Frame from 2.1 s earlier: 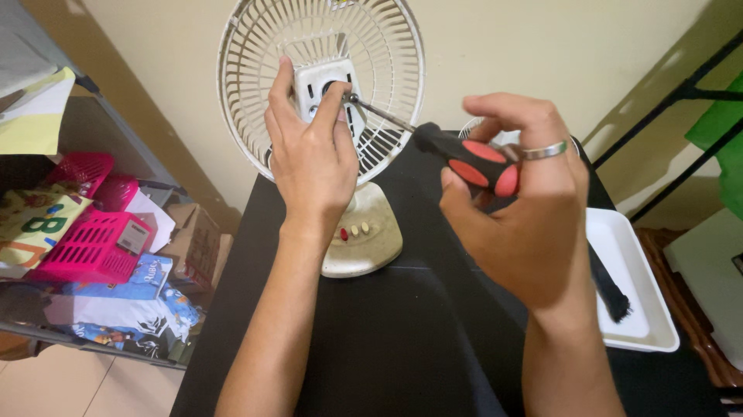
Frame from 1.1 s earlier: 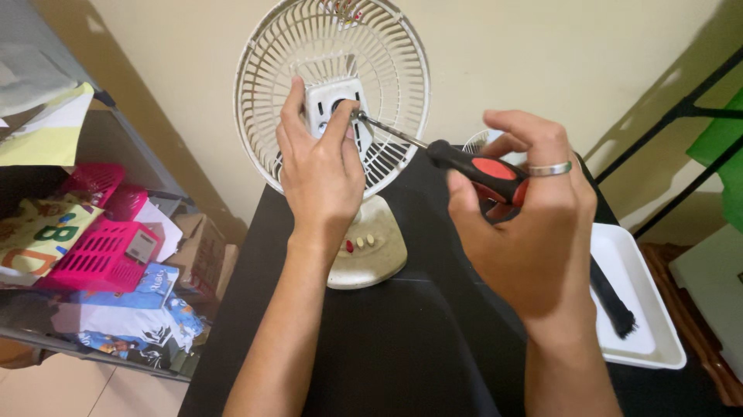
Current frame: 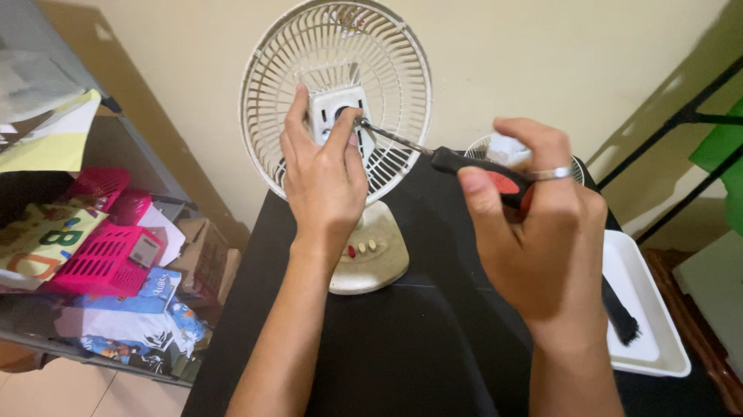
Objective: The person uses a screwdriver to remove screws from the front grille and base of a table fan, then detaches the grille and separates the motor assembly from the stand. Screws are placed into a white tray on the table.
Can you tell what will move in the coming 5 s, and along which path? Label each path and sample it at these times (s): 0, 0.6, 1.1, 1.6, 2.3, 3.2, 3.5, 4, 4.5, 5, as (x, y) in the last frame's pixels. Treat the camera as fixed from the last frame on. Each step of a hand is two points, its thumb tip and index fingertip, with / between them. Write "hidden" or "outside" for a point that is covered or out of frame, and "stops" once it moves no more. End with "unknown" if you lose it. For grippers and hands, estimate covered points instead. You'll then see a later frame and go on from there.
red and black screwdriver: (450, 162) (452, 165) (446, 165) (453, 163) (452, 164) (456, 164) (477, 164) (547, 93) (525, 102) (519, 104)
left hand: (348, 144)/(357, 115) (349, 143)/(358, 117) (349, 145)/(358, 116) (349, 142)/(358, 118) (348, 144)/(356, 118) (348, 144)/(355, 118) (351, 143)/(356, 119) (366, 147)/(369, 131) (363, 140)/(368, 129) (413, 145)/(411, 138)
right hand: (471, 175)/(501, 130) (477, 173)/(498, 138) (468, 173)/(498, 136) (475, 178)/(496, 140) (473, 178)/(509, 115) (478, 183)/(512, 130) (501, 179)/(541, 136) (605, 107)/(603, 119) (585, 112)/(577, 118) (575, 114)/(581, 122)

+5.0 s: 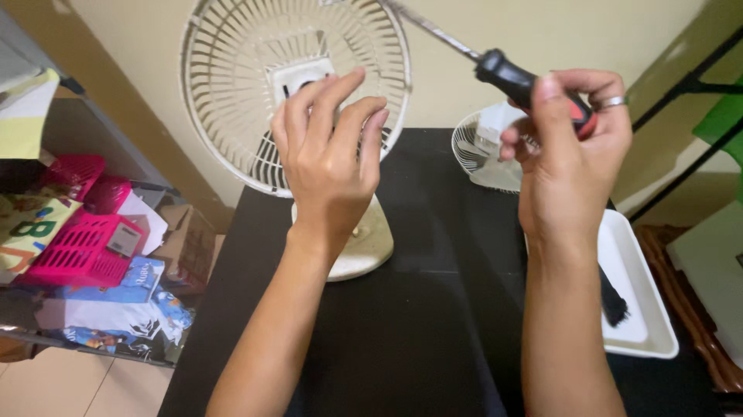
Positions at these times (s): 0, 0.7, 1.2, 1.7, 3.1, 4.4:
red and black screwdriver: (495, 68) (515, 149) (559, 177) (568, 282) (468, 160) (404, 178)
white plastic fan grille with motor cover: (297, 79) (297, 79) (297, 79) (297, 79) (297, 79) (317, 99)
left hand: (379, 117)/(376, 109) (433, 147)/(435, 136) (496, 183)/(496, 179) (540, 324)/(548, 279) (340, 140)/(309, 88) (239, 110)/(249, 87)
right hand: (555, 78)/(563, 88) (463, 159)/(465, 144) (515, 194)/(528, 189) (558, 286)/(564, 280) (422, 140)/(424, 119) (391, 129)/(370, 118)

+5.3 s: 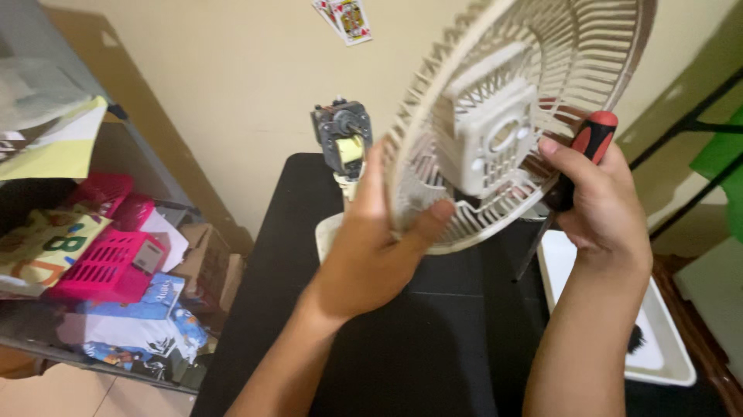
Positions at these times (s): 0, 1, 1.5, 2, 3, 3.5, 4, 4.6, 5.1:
red and black screwdriver: (564, 188) (479, 196) (472, 194) (459, 199) (414, 177) (383, 194) (384, 200) (377, 202) (358, 210)
white plastic fan grille with motor cover: (505, 122) (426, 176) (424, 181) (424, 176) (409, 174) stops
fan stand with motor: (351, 185) (351, 185) (351, 185) (351, 185) (351, 185) (343, 205) (334, 213) (336, 214) (326, 217)
left hand: (444, 207)/(420, 135) (408, 198)/(409, 195) (414, 207)/(401, 195) (422, 210)/(400, 196) (326, 217)/(313, 198) (340, 207)/(335, 189) (338, 218)/(324, 199) (331, 220)/(321, 199) (322, 227)/(317, 214)
right hand: (547, 143)/(549, 107) (461, 209)/(461, 204) (452, 199)/(455, 203) (440, 202)/(447, 209) (380, 181)/(382, 171) (349, 200)/(357, 187) (355, 202)/(355, 190) (342, 218)/(356, 207) (320, 222)/(330, 215)

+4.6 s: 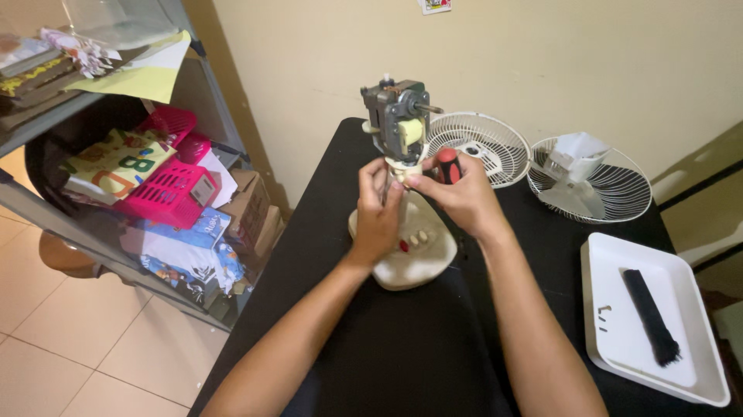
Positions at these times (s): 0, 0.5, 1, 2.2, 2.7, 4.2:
red and black screwdriver: (448, 170) (434, 173) (450, 170) (538, 171) (527, 181) (517, 190)
left hand: (397, 180)/(390, 159) (388, 185)/(384, 173) (401, 196)/(383, 173) (408, 172)/(395, 154) stops
right hand: (410, 180)/(424, 172) (394, 177)/(404, 172) (418, 170)/(416, 175) (568, 170)/(574, 164) (545, 181)/(562, 182) (529, 207)/(536, 185)

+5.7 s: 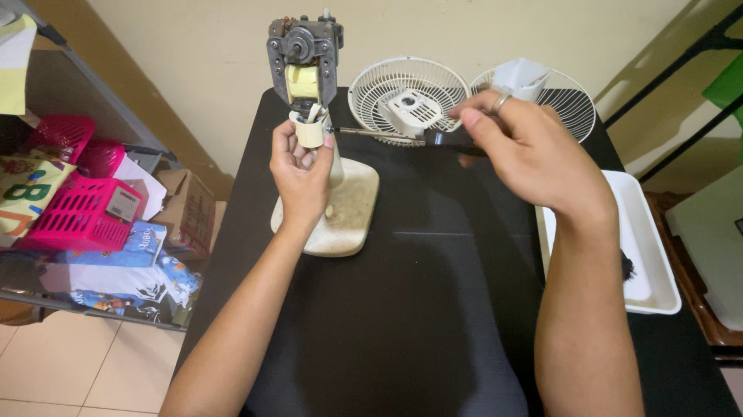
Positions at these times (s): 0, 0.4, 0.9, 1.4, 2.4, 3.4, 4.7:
right hand: (459, 127)/(456, 118) (456, 149)/(455, 118) (451, 156)/(450, 123) (454, 147)/(447, 125) (453, 158)/(454, 128) (449, 152)/(451, 136) (448, 159)/(444, 132)

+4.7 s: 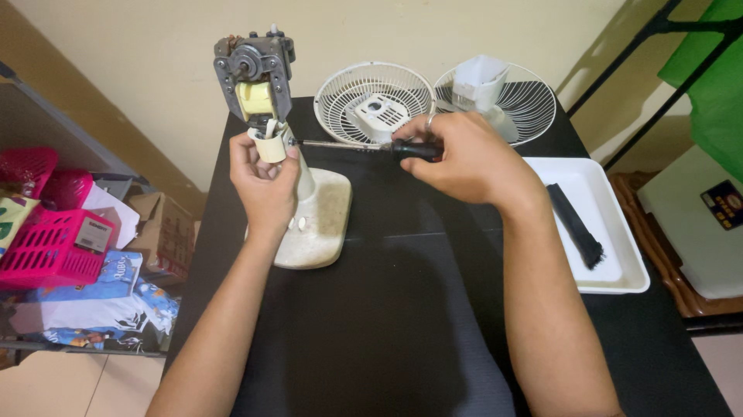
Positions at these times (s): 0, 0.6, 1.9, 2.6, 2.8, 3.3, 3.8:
red and black screwdriver: (398, 148) (403, 104) (325, 135) (327, 134) (325, 135) (363, 112) (353, 107)
dark metal bolt: (295, 142) (295, 142) (295, 145) (295, 145) (294, 145) (326, 121) (314, 132)
left hand: (293, 149)/(267, 136) (297, 147)/(264, 136) (297, 154)/(266, 135) (295, 152)/(267, 134) (294, 153)/(267, 135) (300, 158)/(252, 133) (297, 153)/(278, 129)
right hand: (407, 164)/(402, 138) (372, 128)/(383, 136) (304, 145)/(303, 147) (304, 145)/(305, 146) (304, 146)/(306, 145) (340, 119)/(344, 122) (330, 117)/(324, 117)

